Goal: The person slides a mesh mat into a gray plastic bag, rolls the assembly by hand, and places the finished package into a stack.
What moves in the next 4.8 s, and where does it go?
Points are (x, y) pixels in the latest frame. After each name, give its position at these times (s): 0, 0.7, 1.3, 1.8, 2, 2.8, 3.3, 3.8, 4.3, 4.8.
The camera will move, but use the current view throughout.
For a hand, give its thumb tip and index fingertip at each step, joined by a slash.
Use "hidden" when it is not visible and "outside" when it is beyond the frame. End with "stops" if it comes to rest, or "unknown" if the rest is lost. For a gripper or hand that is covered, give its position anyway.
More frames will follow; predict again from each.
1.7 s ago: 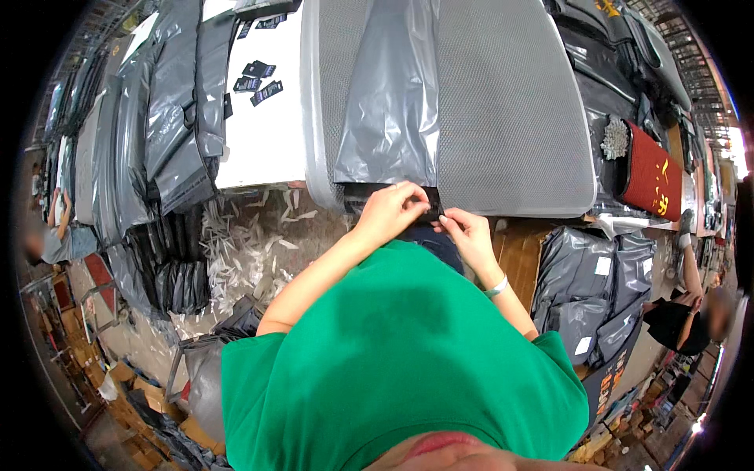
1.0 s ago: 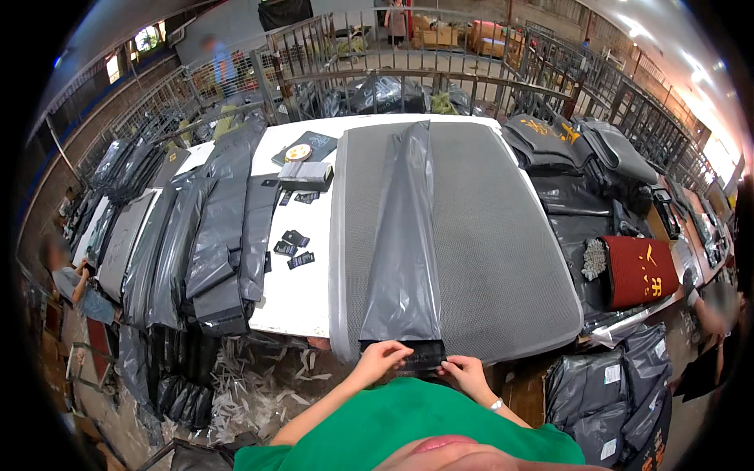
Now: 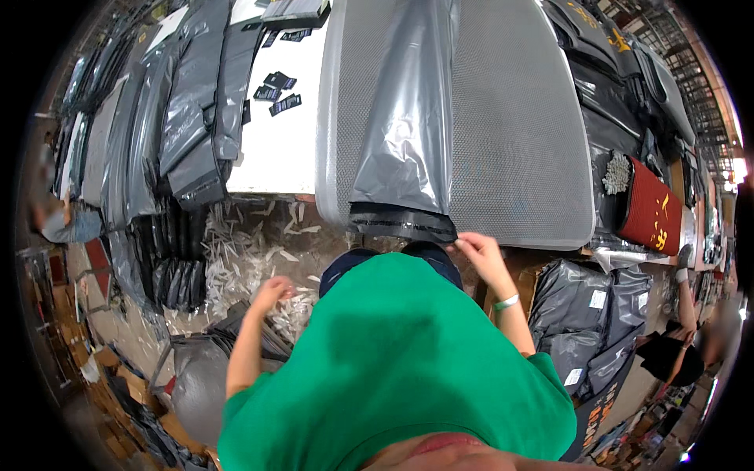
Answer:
gray bagged mat package: (409, 106) (431, 87) (428, 79) (392, 89) (362, 129) (145, 114) stops
gray mesh mat: (477, 106) (477, 106) (477, 106) (477, 106) (477, 106) (477, 106) (477, 106) (477, 106) (515, 107) (518, 123)
small black label card: hidden hidden hidden hidden hidden hidden (247, 81) (465, 83) (542, 98) (542, 98)
left hand: (286, 283)/(289, 285) (385, 187)/(407, 173) (391, 172)/(390, 150) (355, 181)/(330, 152) (287, 271)/(264, 229) (160, 168)/(150, 155) (287, 100)/(282, 100) (373, 110)/(384, 88) (311, 206)/(303, 202) (334, 215)/(324, 211)
right hand: (458, 243)/(453, 240) (483, 194)/(466, 183) (483, 170)/(494, 161) (397, 193)/(387, 182) (379, 132)/(366, 137) (318, 156)/(316, 152) (416, 200)/(440, 167) (419, 192)/(433, 166) (504, 248)/(499, 245) (510, 243)/(502, 241)

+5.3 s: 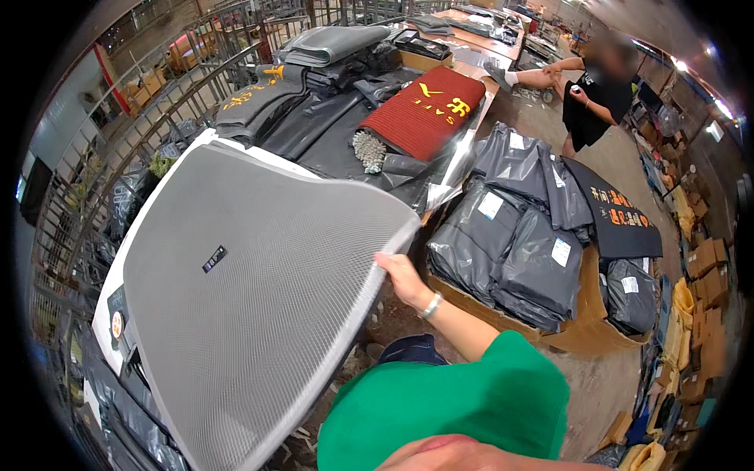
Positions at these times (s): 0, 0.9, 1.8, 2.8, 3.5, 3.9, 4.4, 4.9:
gray mesh mat: (247, 288) (251, 292) (262, 311) (292, 321) (276, 327) (274, 320) (277, 264) (297, 251)
left hand: (210, 438)/(212, 431) (273, 376)/(255, 373) (235, 295)/(224, 293) (263, 353)/(248, 336) (250, 322)/(243, 325) (192, 381)/(182, 379) (182, 451)/(168, 447) (157, 440)/(148, 442)
right hand: (378, 257)/(368, 270) (315, 298)/(307, 283) (237, 250)/(243, 238) (286, 313)/(268, 295) (264, 317)/(275, 305) (304, 335)/(272, 314) (298, 353)/(288, 318) (320, 341)/(309, 300)

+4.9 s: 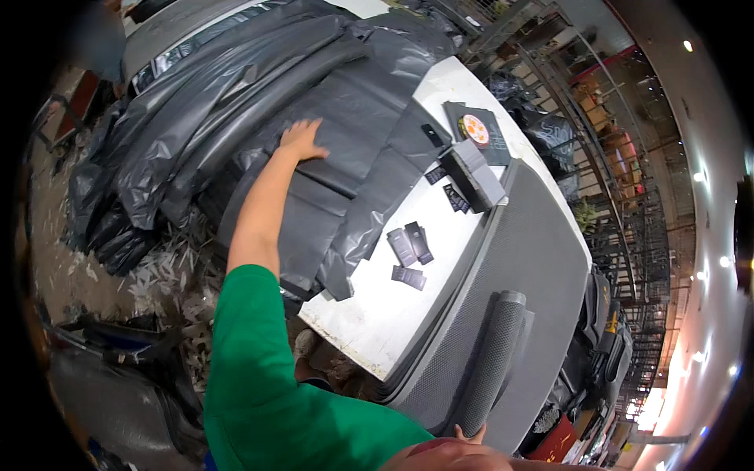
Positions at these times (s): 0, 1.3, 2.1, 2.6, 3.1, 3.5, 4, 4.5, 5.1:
gray mesh mat: (492, 365) (484, 376) (485, 427) (444, 437) (447, 446) (447, 445) (454, 451) (449, 454) (443, 442)
gray plastic mailing bag: (318, 135) (320, 194) (482, 301) (443, 299) (459, 331) (449, 308) (432, 345) (434, 368) (402, 350)
left hand: (323, 141)/(321, 121) (298, 291)/(316, 270) (489, 352)/(493, 343) (435, 353)/(437, 349) (452, 386)/(454, 380) (404, 373)/(404, 353) (413, 424)/(409, 421) (461, 423)/(471, 408) (395, 427)/(389, 422)
right hand: (456, 427)/(488, 420) (457, 424)/(482, 420) outside outside/(466, 464) outside/(468, 470) outside/(464, 468) outside/(466, 464) outside/(458, 462) (463, 452)/(449, 442)

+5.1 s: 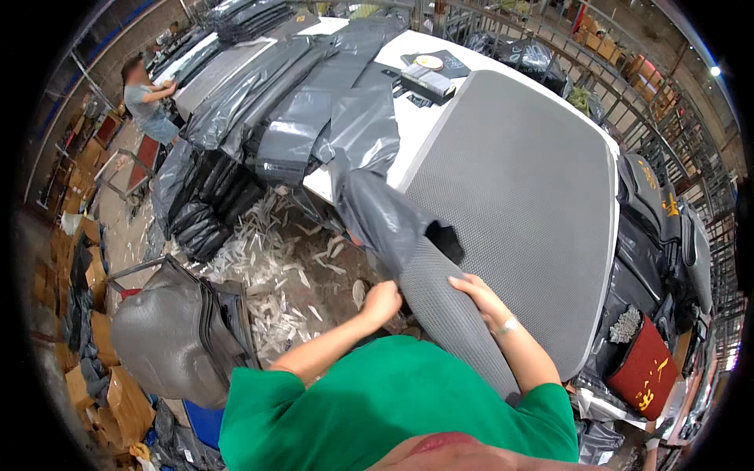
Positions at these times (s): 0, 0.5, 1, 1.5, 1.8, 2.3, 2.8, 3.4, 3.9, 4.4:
gray mesh mat: (442, 294) (531, 205) (508, 272) (453, 266) (453, 266) hidden hidden hidden hidden hidden
gray plastic mailing bag: (368, 183) (534, 80) (550, 175) (521, 171) (515, 188) (515, 202) (502, 217) (496, 220) (504, 204) (511, 198)
left hand: (396, 292)/(391, 291) (508, 177)/(510, 178) (493, 244)/(489, 245) (449, 228)/(447, 229) (435, 240)/(438, 238) (432, 237)/(431, 234) (468, 294)/(471, 289) (356, 230)/(370, 220) (438, 240)/(419, 245) (464, 275)/(447, 257)
right hand: (452, 283)/(442, 285) (548, 211)/(542, 208) (534, 264)/(529, 261) (508, 251)/(523, 251) (492, 286)/(492, 283) (503, 300)/(504, 294) (475, 319)/(471, 314) (502, 320)/(515, 304) (503, 290)/(496, 303) (484, 289)/(489, 291)

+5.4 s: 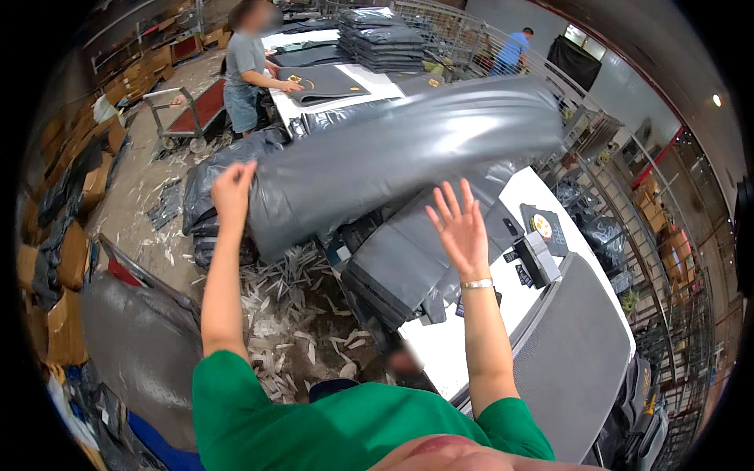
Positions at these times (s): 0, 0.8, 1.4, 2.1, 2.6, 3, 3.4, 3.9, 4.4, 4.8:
gray plastic mailing bag: (401, 153) (365, 141) stops
gray mesh mat: (565, 359) (565, 359) (565, 359) (565, 359) (565, 440) (548, 453) (563, 420) (561, 419) (568, 411) (572, 392)
gray plastic mailing bag: (412, 241) (460, 228) (493, 238) stops
small black label card: hidden hidden (472, 325) (569, 420) (569, 420) (569, 420) hidden hidden hidden hidden
left hand: (255, 166)/(248, 177) (424, 285)/(433, 277) (457, 325)/(455, 312) outside (451, 457)/(452, 449) (501, 402)/(503, 381) (510, 430)/(520, 410) (497, 436)/(506, 424) (517, 428)/(521, 414) (561, 392)/(562, 382)
right hand: (476, 210)/(457, 190) (461, 448)/(474, 447) outside outside outside outside (535, 460)/(548, 451) (526, 468)/(535, 465) (534, 453)/(545, 451) (567, 415)/(572, 414)

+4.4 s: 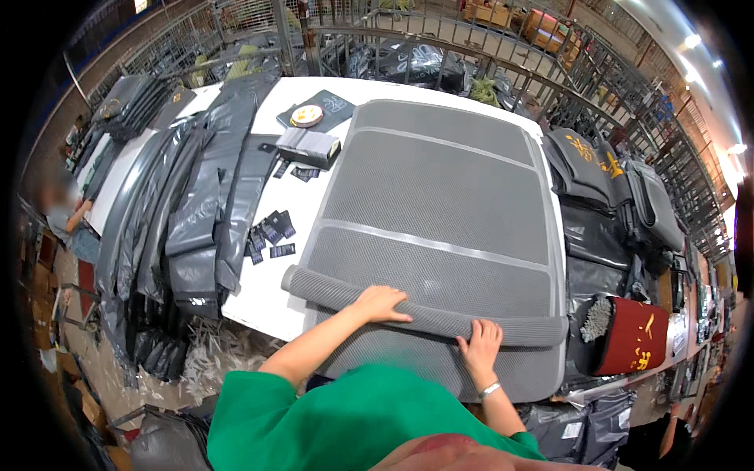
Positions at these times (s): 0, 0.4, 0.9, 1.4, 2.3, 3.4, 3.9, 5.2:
gray mesh mat: (430, 271) (431, 258) (445, 202) (415, 298) (430, 298) (493, 283) (478, 306) (505, 375)
gray plastic mailing bag: (206, 194) (206, 194) (206, 194) (206, 194) (206, 194) (198, 212) (218, 180) (398, 244)
left hand: (405, 321)/(399, 302) (432, 245)/(427, 233) (444, 181)/(444, 161) (382, 284)/(404, 264) (426, 265)/(413, 263) (211, 197)/(207, 191) (197, 200)/(194, 199) (414, 320)/(412, 299)
right hand: (463, 331)/(476, 320) (468, 262)/(478, 255) (472, 222)/(481, 192) (465, 316)/(462, 290) (443, 322)/(450, 276) (464, 356)/(499, 343) (447, 372)/(486, 353) (474, 453)/(504, 437)

